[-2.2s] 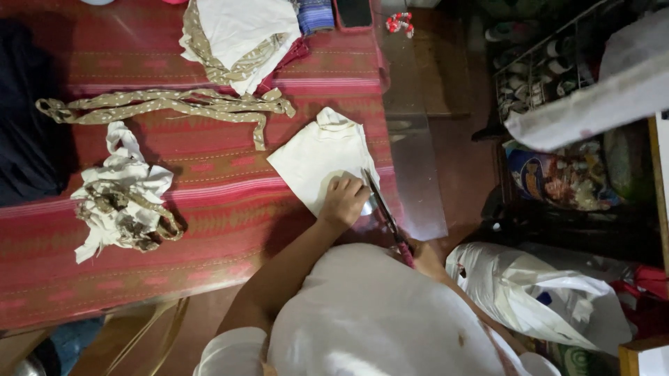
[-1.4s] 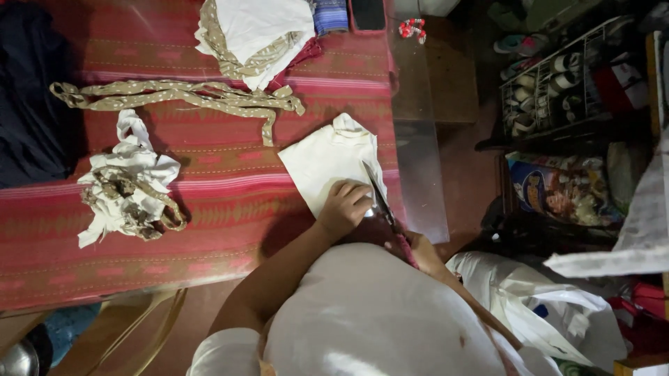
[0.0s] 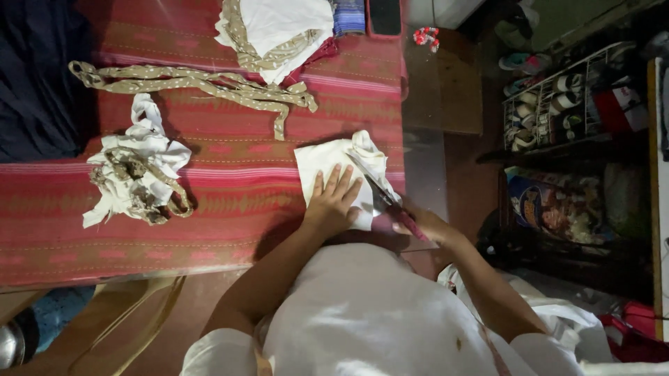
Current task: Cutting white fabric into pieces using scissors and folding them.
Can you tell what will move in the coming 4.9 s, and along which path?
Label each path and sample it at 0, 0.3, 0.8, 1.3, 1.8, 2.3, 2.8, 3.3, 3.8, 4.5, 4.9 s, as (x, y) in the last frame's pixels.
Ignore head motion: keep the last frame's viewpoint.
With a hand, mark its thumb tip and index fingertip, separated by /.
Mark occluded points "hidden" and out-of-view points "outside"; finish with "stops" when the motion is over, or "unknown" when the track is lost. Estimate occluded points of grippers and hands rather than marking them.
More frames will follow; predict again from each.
scissors with red and black handles: (389, 198) (390, 198) (385, 199) (369, 196) (363, 189) (368, 183) (380, 213) (376, 218) (377, 230) (365, 232) (359, 228)
folded white fabric piece: (334, 178) (334, 180) (330, 184) (329, 184) (328, 185) (312, 191) (293, 179) stops
left hand: (359, 208)/(361, 178) (356, 217)/(360, 184) (346, 222)/(355, 190) (346, 224)/(357, 191) (348, 223)/(358, 192) (319, 205)/(322, 177) (326, 206)/(316, 184) (315, 193)/(313, 193) (317, 203)/(312, 198) (318, 207)/(314, 203) (321, 209)/(316, 194)
right hand: (379, 221)/(388, 208) (390, 220)/(401, 216) (393, 219)/(399, 226) (364, 215)/(376, 221) (357, 207)/(366, 215) (369, 205)/(377, 207) (393, 236)/(391, 232) (392, 241)/(389, 245) (389, 251)/(382, 254) (378, 260)/(391, 261) (368, 258)/(380, 260)

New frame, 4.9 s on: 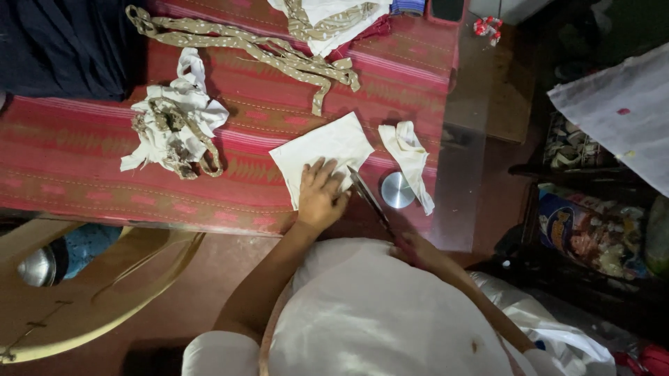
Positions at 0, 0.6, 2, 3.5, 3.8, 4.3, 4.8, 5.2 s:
scissors with red and black handles: (380, 216) (377, 215) (369, 205) (364, 200) (367, 203) (361, 189) (358, 180) (359, 183)
left hand: (346, 191)/(343, 175) (344, 184)/(343, 183) (347, 185)/(347, 182) (342, 183)/(340, 184) (327, 175)/(326, 176) (336, 181)/(333, 184) (341, 184)/(338, 184) (341, 184)/(338, 187)
right hand: (385, 247)/(397, 251) (384, 245)/(389, 251) (369, 238)/(383, 238) (354, 222)/(369, 234) (380, 226)/(385, 239) (359, 223)/(374, 214) (354, 209)/(368, 208) (363, 209)/(373, 217)

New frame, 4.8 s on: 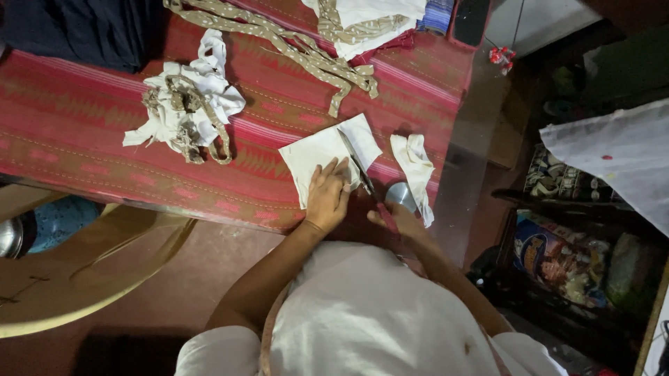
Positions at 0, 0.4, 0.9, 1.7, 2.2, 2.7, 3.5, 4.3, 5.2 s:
scissors with red and black handles: (368, 184) (367, 187) (363, 175) (402, 226) (382, 209) (376, 203) (367, 193) (361, 184) (356, 169)
left hand: (351, 185)/(347, 186) (351, 185)/(346, 188) (352, 185)/(347, 186) (309, 172)/(306, 170) (338, 187)/(339, 171) (348, 179)/(328, 152) (332, 180)/(331, 152) (309, 179)/(310, 148) (314, 184)/(315, 156)
right hand: (362, 212)/(373, 212) (368, 212)/(376, 222) (360, 196)/(373, 207) (395, 258)/(399, 254) (384, 243)/(391, 249) (372, 237)/(376, 234) (368, 222)/(379, 227) (365, 217)/(374, 218) (357, 198)/(375, 202)

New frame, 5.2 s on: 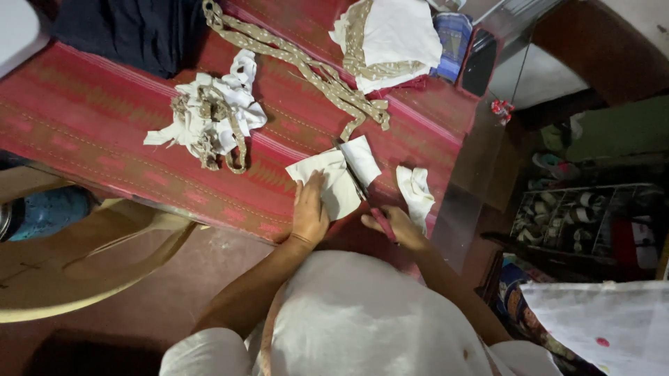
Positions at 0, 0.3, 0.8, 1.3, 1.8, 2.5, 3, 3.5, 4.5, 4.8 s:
scissors with red and black handles: (364, 192) (364, 190) (425, 180) (418, 174) stops
left hand: (321, 202)/(325, 176) (319, 188)/(318, 165) (350, 204)/(337, 187) (328, 183)/(332, 176) (367, 213)/(355, 195) (309, 156)/(320, 153) (320, 166)/(314, 142) (321, 171)/(317, 145) (324, 169)/(329, 167) (325, 167)/(346, 153)
right hand: (361, 220)/(377, 226) (366, 213)/(381, 220) (417, 204)/(430, 210) (372, 188)/(382, 172) (375, 155)/(377, 157) (359, 169)/(358, 164) (343, 213)/(345, 210) (396, 209)/(403, 201) (350, 199)/(355, 191) (354, 202)/(360, 194)

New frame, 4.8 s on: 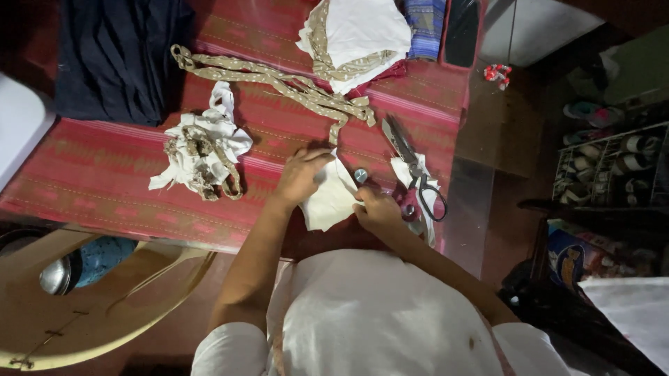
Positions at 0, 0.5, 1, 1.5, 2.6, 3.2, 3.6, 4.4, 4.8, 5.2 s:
scissors with red and black handles: (413, 167) (413, 167) (415, 167) (417, 169) (402, 224) (407, 230) (405, 235) (395, 231) (384, 223) (384, 222)
folded white fabric piece: (330, 193) (335, 192) (319, 188) (312, 184) stops
left hand: (318, 177)/(335, 159) (322, 176)/(327, 158) (334, 195)/(321, 174) (349, 198)/(350, 188) (342, 198)/(341, 200) (347, 200)/(348, 196) (353, 206)/(345, 197) (350, 197)/(347, 199) stops
right hand: (353, 205)/(358, 196) (409, 211)/(417, 199) (413, 210)/(425, 194) (424, 202)/(430, 195) (437, 254)/(424, 239) (424, 254)/(423, 256) (417, 252)/(419, 260) (410, 253)/(409, 256) (395, 251)/(397, 248) (387, 255)/(398, 249)

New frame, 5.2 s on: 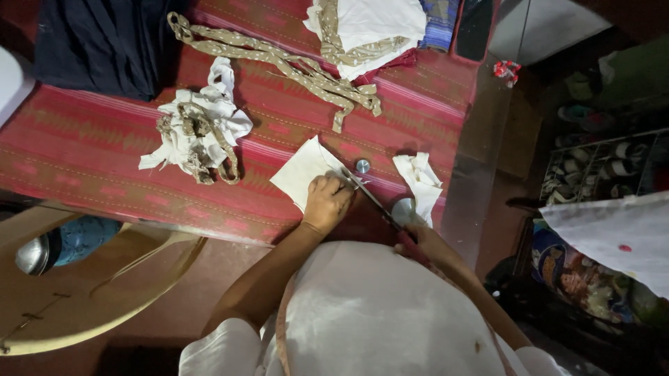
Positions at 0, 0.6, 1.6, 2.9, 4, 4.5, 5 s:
scissors with red and black handles: (389, 218) (389, 215) (360, 183) (393, 193) (420, 217) (422, 188) (415, 172)
folded white fabric piece: (310, 175) (311, 175) (314, 180) (323, 182) (316, 175) (316, 175) (324, 176)
left hand: (352, 190)/(351, 194) (353, 190)/(353, 190) (335, 178)/(309, 153) (322, 158)/(315, 139) (236, 128)/(242, 120) (196, 109)/(183, 103) (310, 156)/(309, 142)
right hand: (389, 252)/(400, 246) (390, 246)/(403, 240) (363, 211)/(386, 208) (398, 218)/(409, 224) (422, 246)/(421, 245) (425, 219)/(433, 215) (419, 212)/(430, 200)

